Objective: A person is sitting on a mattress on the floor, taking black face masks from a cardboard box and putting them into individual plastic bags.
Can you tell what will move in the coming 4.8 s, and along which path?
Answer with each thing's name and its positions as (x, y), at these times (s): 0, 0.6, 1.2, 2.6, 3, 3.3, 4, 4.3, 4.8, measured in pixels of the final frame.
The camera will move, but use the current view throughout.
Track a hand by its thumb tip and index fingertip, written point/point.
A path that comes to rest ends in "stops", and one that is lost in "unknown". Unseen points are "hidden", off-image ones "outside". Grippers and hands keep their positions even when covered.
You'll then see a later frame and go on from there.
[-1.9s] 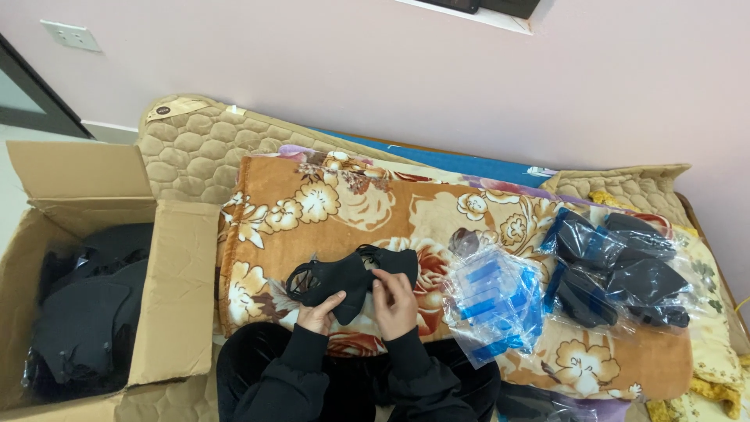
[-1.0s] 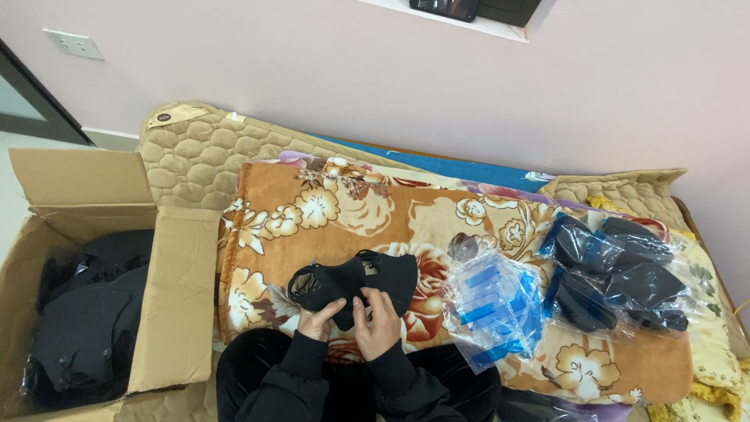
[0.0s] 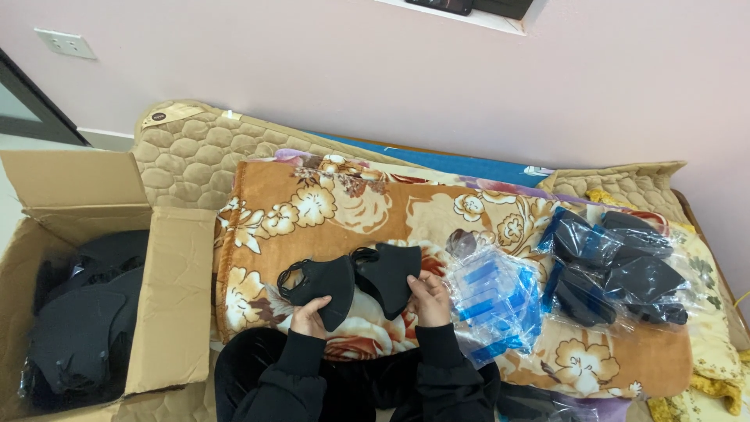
left hand: (332, 298)/(327, 287) (334, 300)/(328, 287) (338, 298)/(328, 284) (341, 300)/(339, 289) (340, 301)/(338, 291) (340, 302)/(340, 295) (337, 300)/(334, 284) (336, 303)/(331, 294) (336, 304)/(330, 294)
right hand: (410, 278)/(410, 275) (406, 284)/(413, 273) (402, 283)/(407, 269) (359, 297)/(364, 278) (360, 296)/(360, 285) (351, 302)/(356, 297) (373, 299)/(376, 291) (409, 282)/(408, 280) (406, 286)/(411, 283)

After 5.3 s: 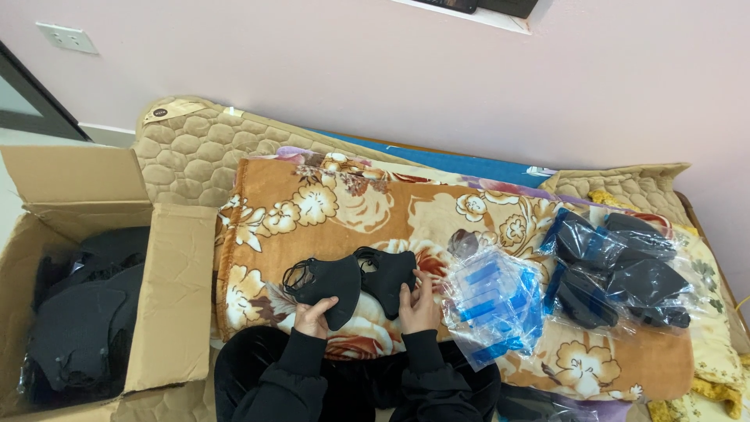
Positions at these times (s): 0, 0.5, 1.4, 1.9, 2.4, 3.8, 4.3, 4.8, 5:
left hand: (340, 301)/(330, 285) (344, 296)/(332, 279) (342, 296)/(331, 313) (342, 297)/(341, 291) (346, 298)/(344, 283) (339, 295)/(327, 283) stops
right hand: (407, 287)/(415, 274) (405, 285)/(411, 272) (360, 300)/(369, 275) (350, 304)/(353, 291) (367, 295)/(369, 290) (413, 282)/(415, 273) (400, 284)/(410, 269) (400, 283)/(409, 269) (399, 284)/(402, 271)

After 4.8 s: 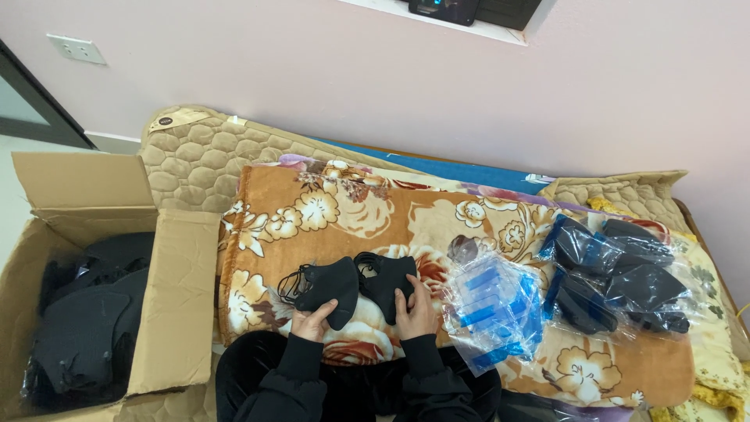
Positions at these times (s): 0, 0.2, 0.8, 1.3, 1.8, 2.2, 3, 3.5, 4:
left hand: (341, 300)/(329, 287) (340, 300)/(329, 286) (338, 304)/(336, 296) (338, 304)/(334, 294) (338, 305)/(333, 289) (340, 306)/(336, 295) (330, 304)/(318, 315) (330, 309)/(324, 300) (331, 309)/(323, 297)
right hand: (400, 290)/(409, 276) (399, 290)/(402, 277) (359, 302)/(364, 280) (355, 306)/(357, 287) (357, 299)/(359, 289) (350, 305)/(355, 298) (398, 292)/(403, 290) (409, 292)/(412, 292) (409, 293)/(416, 285)

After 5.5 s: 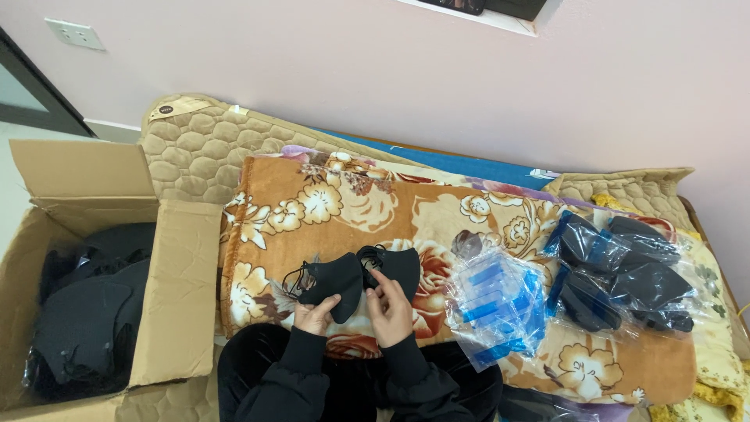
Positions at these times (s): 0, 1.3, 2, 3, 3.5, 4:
left hand: (340, 296)/(333, 304) (336, 299)/(305, 309) (333, 299)/(306, 311) (332, 302)/(325, 294) (334, 301)/(325, 289) (338, 296)/(317, 304)
right hand: (371, 291)/(372, 271) (357, 301)/(356, 291) (413, 283)/(416, 280) (410, 286)/(413, 271) (408, 286)/(412, 271) (380, 291)/(382, 273)

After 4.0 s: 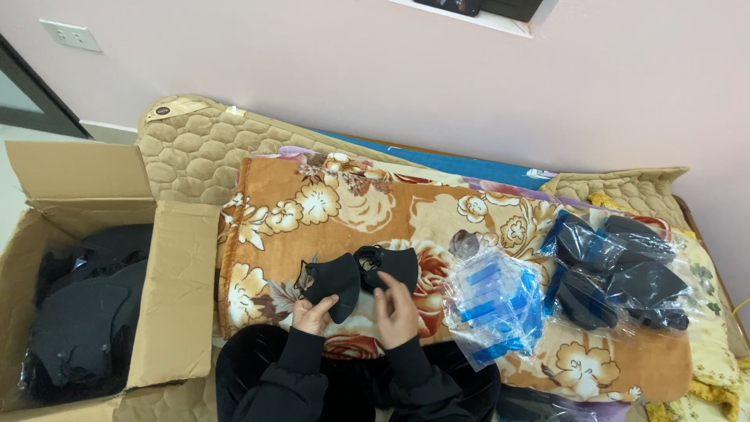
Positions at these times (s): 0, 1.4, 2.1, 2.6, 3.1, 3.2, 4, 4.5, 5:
bunch of black face masks: (333, 285) (333, 282) (332, 286) (333, 286) (334, 287) (334, 287) (334, 286) (335, 286) (354, 285)
left hand: (338, 296)/(316, 305) (337, 299)/(322, 290) (337, 297)/(325, 282) (338, 297)/(326, 283) (338, 297)/(326, 285) (339, 297)/(326, 284) (339, 294)/(327, 282) (337, 295)/(329, 274) (337, 296)/(325, 283)
right hand: (379, 291)/(381, 273) (355, 300)/(354, 293) (410, 283)/(412, 281) (411, 288)/(421, 274) (409, 287)/(406, 268) (408, 286)/(406, 268) (407, 287)/(405, 269) (357, 303)/(360, 290) (377, 295)/(379, 295)

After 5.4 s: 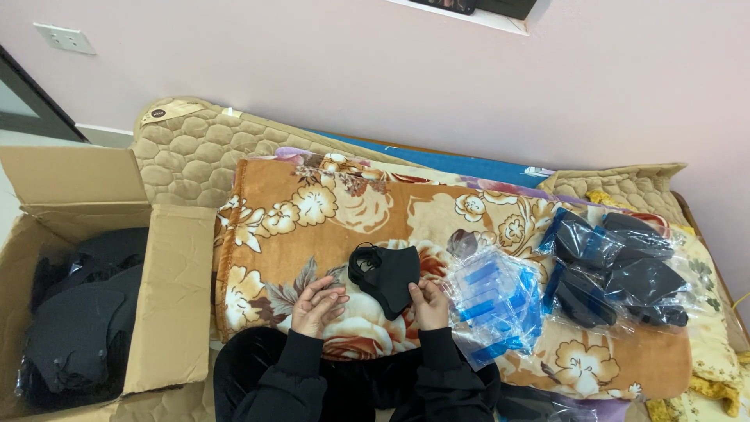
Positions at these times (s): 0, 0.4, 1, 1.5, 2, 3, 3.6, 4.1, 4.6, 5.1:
stack of black face masks: (386, 275) (383, 276) (382, 282) (376, 289) (397, 290) (398, 294) (394, 290) (390, 292) (418, 365) (501, 298)
clear plastic bag with blue strip: hidden hidden hidden hidden hidden hidden (480, 310) (490, 320) (479, 329) (469, 330)
left hand: (337, 296)/(332, 279) (337, 296)/(332, 280) (346, 299)/(342, 281) (402, 305)/(408, 269) (397, 314)/(369, 271) (394, 298)/(367, 268) (461, 297)/(470, 275) (472, 297)/(489, 292) (455, 285)/(462, 290) (448, 287)/(452, 291)
right hand: (413, 283)/(411, 285) (397, 283)/(421, 271) (389, 291)/(405, 282) (391, 306)/(400, 284) (398, 302)/(413, 276) (398, 293)/(400, 278) (400, 294)/(402, 280) (379, 305)/(381, 288) (410, 351)/(410, 328) (503, 294)/(513, 293)

